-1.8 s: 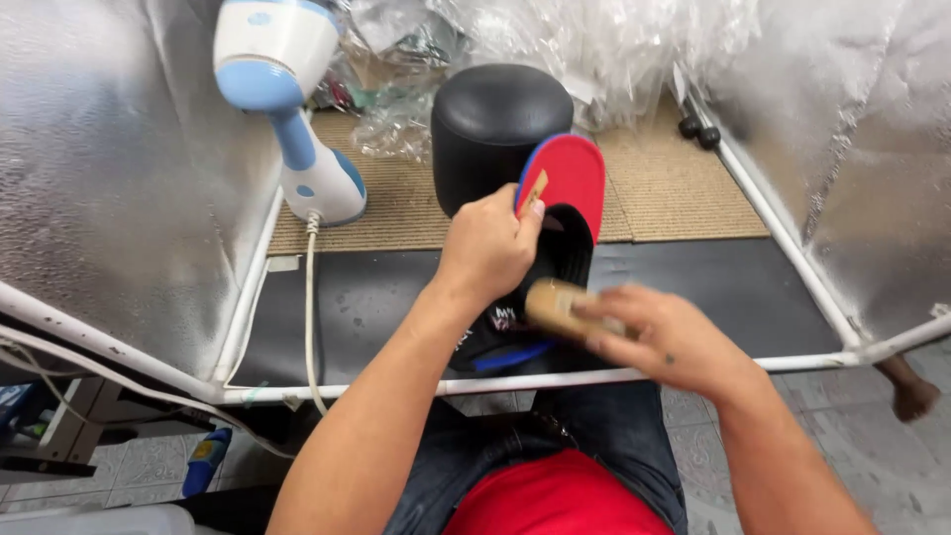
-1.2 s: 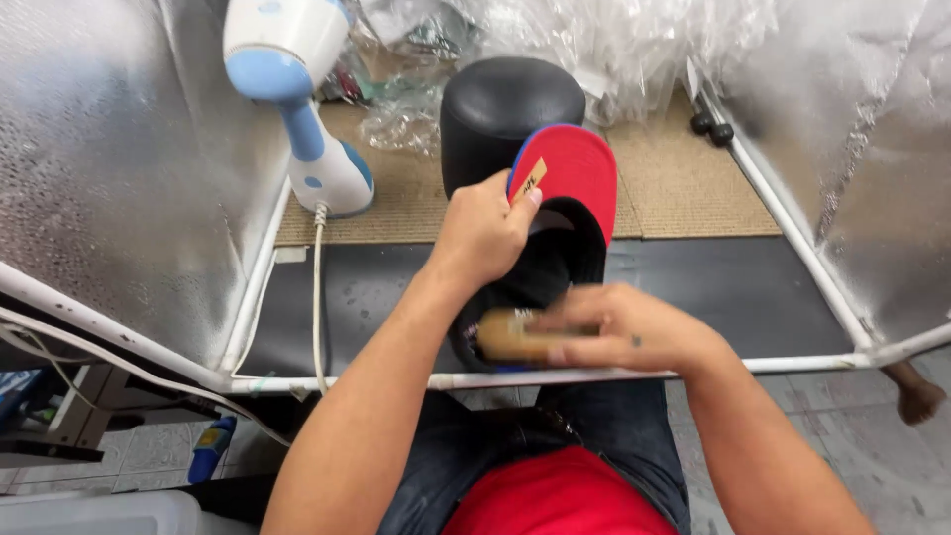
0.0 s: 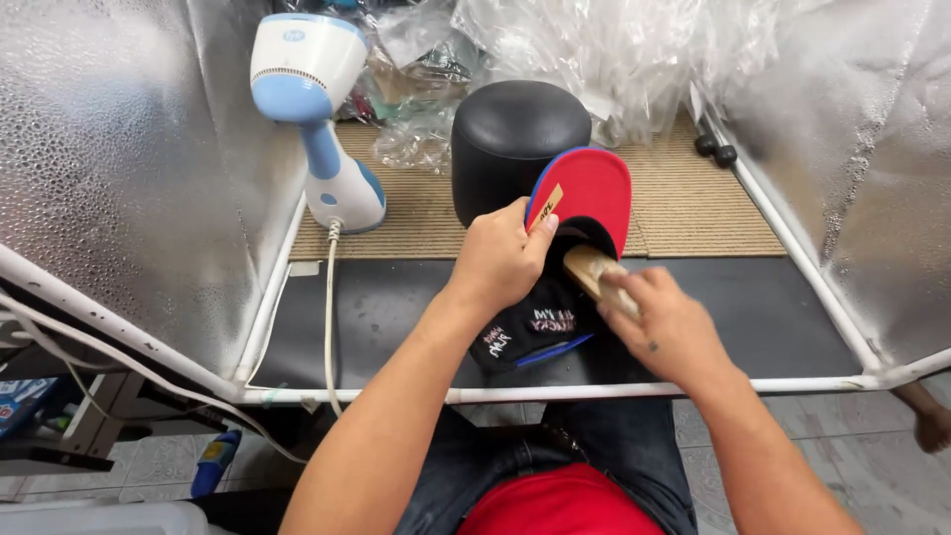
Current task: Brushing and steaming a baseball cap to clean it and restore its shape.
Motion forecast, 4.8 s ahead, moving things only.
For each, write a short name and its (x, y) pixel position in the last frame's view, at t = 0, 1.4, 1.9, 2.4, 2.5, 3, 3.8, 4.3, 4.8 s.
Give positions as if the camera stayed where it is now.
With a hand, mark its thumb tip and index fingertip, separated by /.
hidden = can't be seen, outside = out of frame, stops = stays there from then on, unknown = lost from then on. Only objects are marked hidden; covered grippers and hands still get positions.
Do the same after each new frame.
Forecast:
black baseball cap with blue and red brim: (559, 260) (552, 238) (547, 259) (554, 250) (546, 256) (523, 274) (497, 289) (498, 301) (508, 290)
wooden bristle brush: (602, 282) (524, 288) (556, 340) (537, 271) (516, 344) (594, 278) (515, 304) (593, 284) (543, 294)
left hand: (548, 218)/(543, 219) (517, 200)/(511, 212) (521, 214)/(515, 222) (528, 210)/(522, 220) (501, 200)/(501, 204) (466, 303)/(441, 296) (464, 352)/(453, 325) (455, 358)/(430, 317) (482, 368)/(471, 325)
right hand: (605, 315)/(606, 278) (540, 329)/(539, 298) (569, 364)/(552, 331) (544, 313)/(550, 282) (538, 375)/(530, 349) (592, 266)/(598, 244) (528, 333)/(516, 300) (599, 307)/(593, 267) (557, 288)/(531, 264)

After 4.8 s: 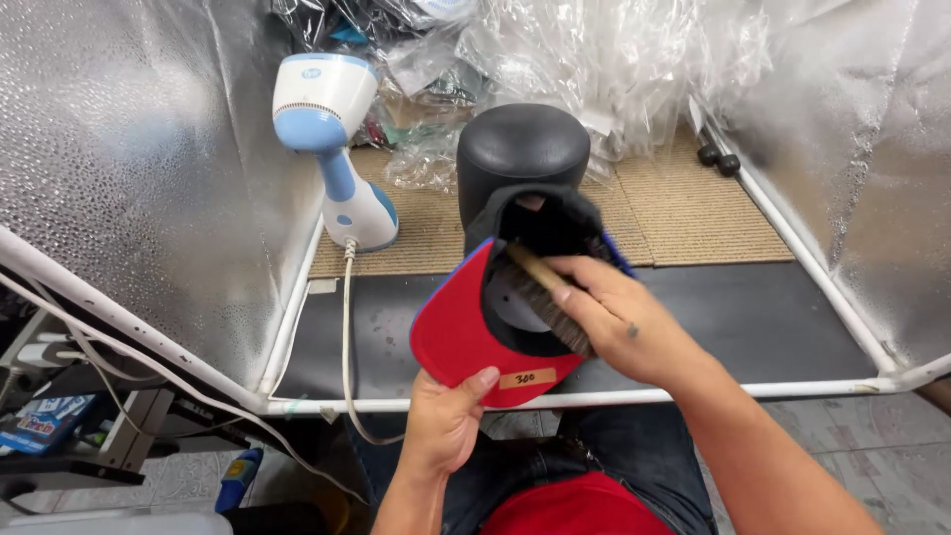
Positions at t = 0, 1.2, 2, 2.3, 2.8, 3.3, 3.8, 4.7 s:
black baseball cap with blue and red brim: (516, 294) (506, 284) (520, 288) (539, 272) (554, 269) (542, 177) (546, 222) (550, 279)
wooden bristle brush: (547, 296) (639, 241) (672, 220) (680, 266) (656, 259) stops
left hand: (492, 370)/(481, 329) (459, 336)/(445, 307) (478, 352)/(478, 329) (491, 365)/(524, 336) (505, 409)/(534, 371) (483, 97)/(472, 77) (467, 127)/(458, 110) (506, 169)/(513, 164)
right hand: (561, 290)/(537, 268) (659, 280)/(662, 228) (700, 229)/(694, 216) (719, 259)/(718, 258) (618, 196)/(610, 156) (592, 89)/(585, 77) (575, 114)/(574, 96) (559, 154)/(550, 156)

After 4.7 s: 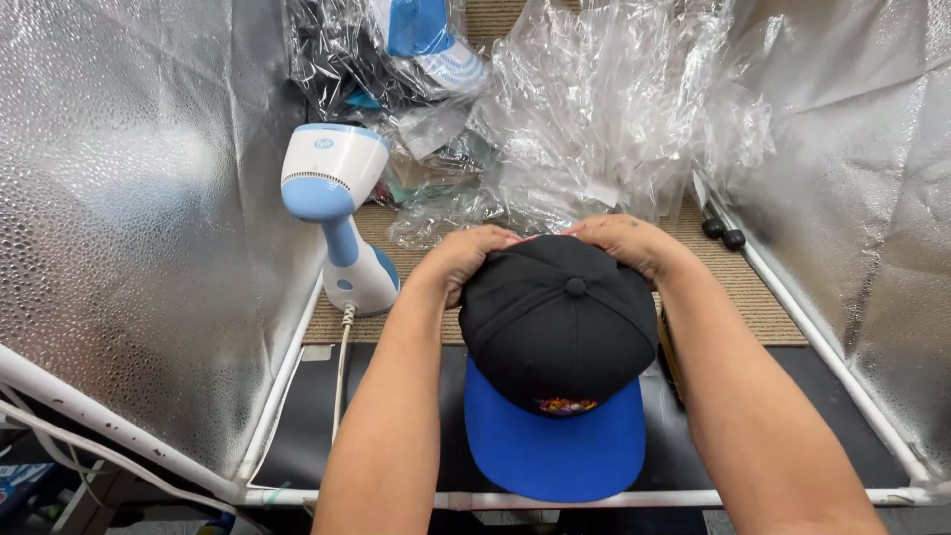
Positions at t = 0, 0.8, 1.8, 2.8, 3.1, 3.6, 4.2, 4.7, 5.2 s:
wooden bristle brush: (670, 357) (670, 357) (670, 357) (722, 373) (678, 362) (601, 254) (627, 284) (636, 302) (669, 376)
left hand: (515, 243)/(522, 236) outside/(600, 473) (511, 466)/(539, 446) (580, 510)/(562, 445) (613, 435)/(591, 390) (594, 395)/(591, 366) (594, 396)/(591, 368) stops
right hand: (569, 233)/(559, 233) (573, 261)/(556, 253) (633, 387)/(631, 320) (695, 348)/(757, 292) (666, 352)/(672, 327) (594, 251)/(592, 228) (613, 257)/(604, 264) (604, 259)/(593, 283) (667, 344)/(656, 335)

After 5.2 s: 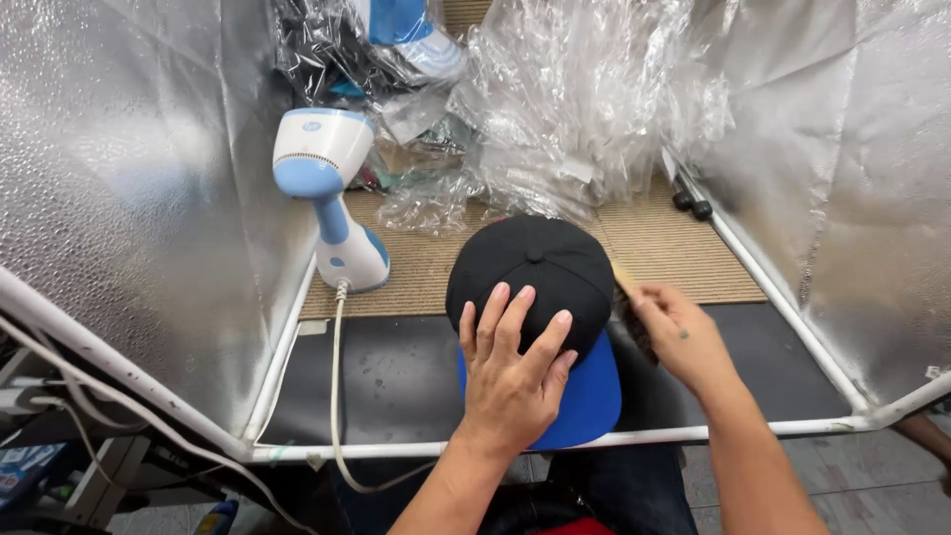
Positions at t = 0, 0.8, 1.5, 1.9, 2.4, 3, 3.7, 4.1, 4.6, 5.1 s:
wooden bristle brush: (633, 309) (624, 298) (604, 238) (557, 209) (517, 233) (550, 235) (480, 222) (492, 241) (440, 325) (465, 250)
left hand: (571, 351)/(568, 320) (570, 350)/(567, 321) (571, 349)/(570, 320) (573, 349)/(571, 322) (576, 348)/(572, 315) (568, 269)/(540, 221) (509, 213)/(481, 223) (498, 263)/(477, 229) (441, 314)/(437, 325) (466, 269)/(445, 241)
right hand: (641, 300)/(632, 295) (637, 290)/(629, 290) (609, 228)/(601, 233) (556, 204)/(552, 205) (529, 238)/(531, 223) (557, 266)/(565, 188) (563, 303)/(575, 279) (562, 304)/(577, 279) (557, 310)/(576, 285) (550, 317)/(576, 284)

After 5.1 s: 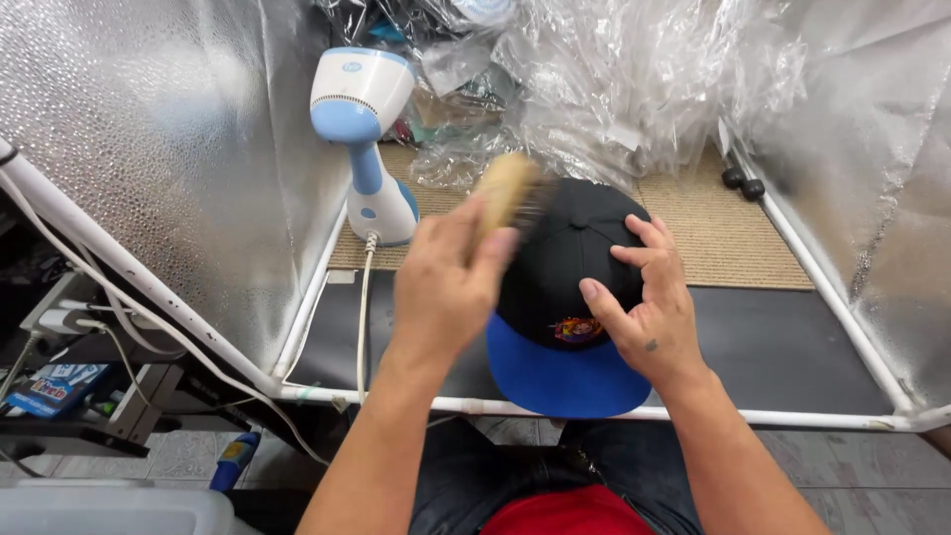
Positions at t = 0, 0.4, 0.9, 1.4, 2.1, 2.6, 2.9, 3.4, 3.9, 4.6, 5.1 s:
wooden bristle brush: (505, 208) (555, 182) (533, 180) (476, 225) (495, 190) (471, 242) (497, 242) (498, 241) (502, 319) (485, 218) (492, 258)
left hand: (504, 229)/(483, 198) (558, 200)/(548, 170) (534, 185)/(517, 171) (509, 208)/(486, 210) (496, 190)/(483, 192) (466, 266)/(443, 231) (495, 277)/(468, 229) (495, 275)/(449, 218) (461, 318)/(487, 299) (483, 250)/(456, 204) (504, 296)/(470, 245)
right hand: (584, 286)/(615, 254) (584, 283)/(615, 252) (585, 283)/(616, 251) (589, 280)/(620, 248) (588, 283)/(615, 248) (605, 203)/(634, 237) (537, 189)/(535, 188) (538, 186)/(535, 182) (538, 190)/(536, 186) (537, 191)/(535, 186) (543, 179)/(535, 180)

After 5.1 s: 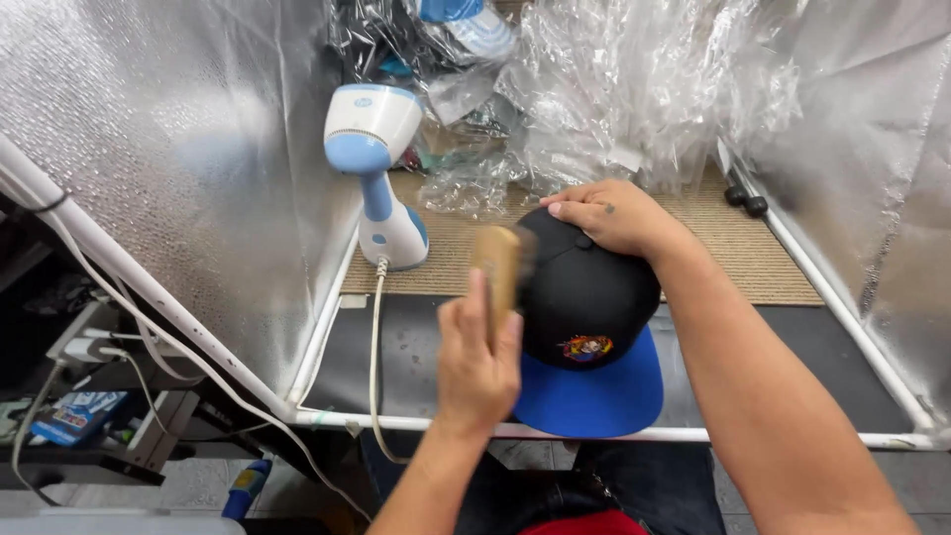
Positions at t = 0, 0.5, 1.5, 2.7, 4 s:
wooden bristle brush: (499, 282) (564, 244) (540, 226) (655, 228) (662, 232)
left hand: (512, 319)/(478, 270) (567, 281)/(553, 232) (603, 325)/(579, 282) (556, 221)/(538, 217) (545, 196)/(544, 208)
right hand: (547, 205)/(539, 205) (585, 184)/(578, 178) (565, 241)/(553, 214) (675, 230)/(665, 208) (671, 218)/(666, 219)

